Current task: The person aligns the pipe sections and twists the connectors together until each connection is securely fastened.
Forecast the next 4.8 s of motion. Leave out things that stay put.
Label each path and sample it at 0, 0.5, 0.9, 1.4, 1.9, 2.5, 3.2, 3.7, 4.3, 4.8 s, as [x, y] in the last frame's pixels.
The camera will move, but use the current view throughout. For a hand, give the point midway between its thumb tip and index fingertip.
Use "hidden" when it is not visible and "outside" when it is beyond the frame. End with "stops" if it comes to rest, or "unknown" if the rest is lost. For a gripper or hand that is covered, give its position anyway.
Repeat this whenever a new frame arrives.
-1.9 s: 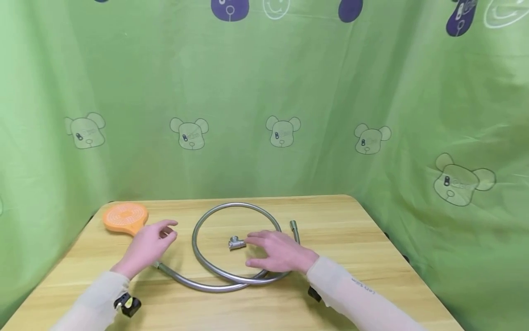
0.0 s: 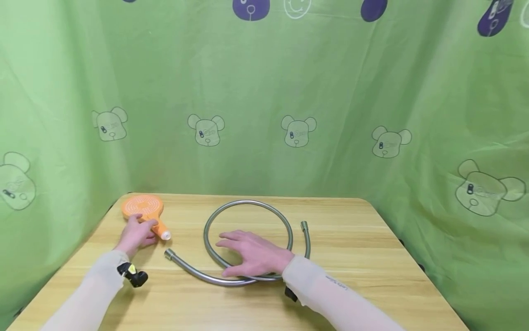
left hand: [163, 218] [167, 215] [170, 216] stops

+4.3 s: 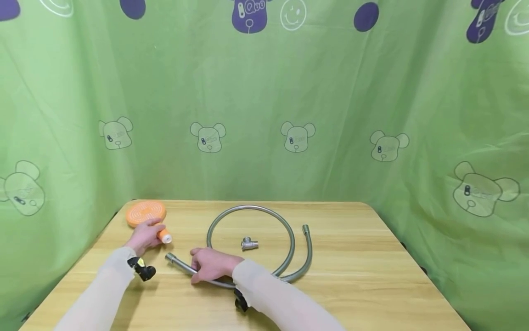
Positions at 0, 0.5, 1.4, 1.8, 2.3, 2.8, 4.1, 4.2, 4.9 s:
orange shower head: [149, 215] [149, 216] [148, 215] [147, 210] [143, 207] stops
right hand: [208, 277] [206, 272] [203, 263] [203, 258] [201, 254] [197, 246] [193, 242] stops

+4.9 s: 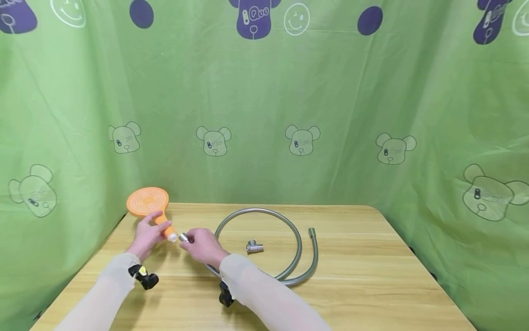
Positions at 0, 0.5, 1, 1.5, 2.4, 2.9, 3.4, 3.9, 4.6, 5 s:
orange shower head: [151, 206] [148, 200] [146, 198] [145, 196] stops

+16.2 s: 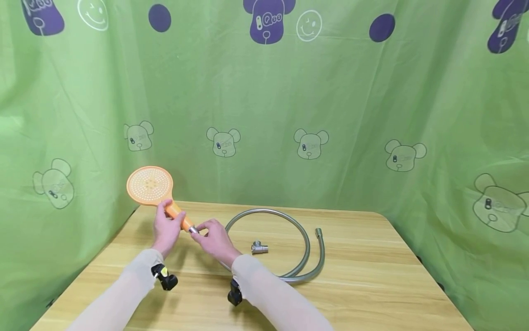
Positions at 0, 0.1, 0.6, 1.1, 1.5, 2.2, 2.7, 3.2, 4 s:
orange shower head: [155, 191] [155, 192] [157, 196] [159, 201] [161, 206] [162, 210] [162, 214] [163, 216] [166, 217]
left hand: [192, 205] [192, 205] [194, 208] [195, 213] [194, 216] [195, 219] [194, 223] [196, 225] [196, 227]
right hand: [207, 232] [208, 232] [216, 229] [225, 230] [229, 231] [235, 230] [239, 231] [251, 231] [263, 231]

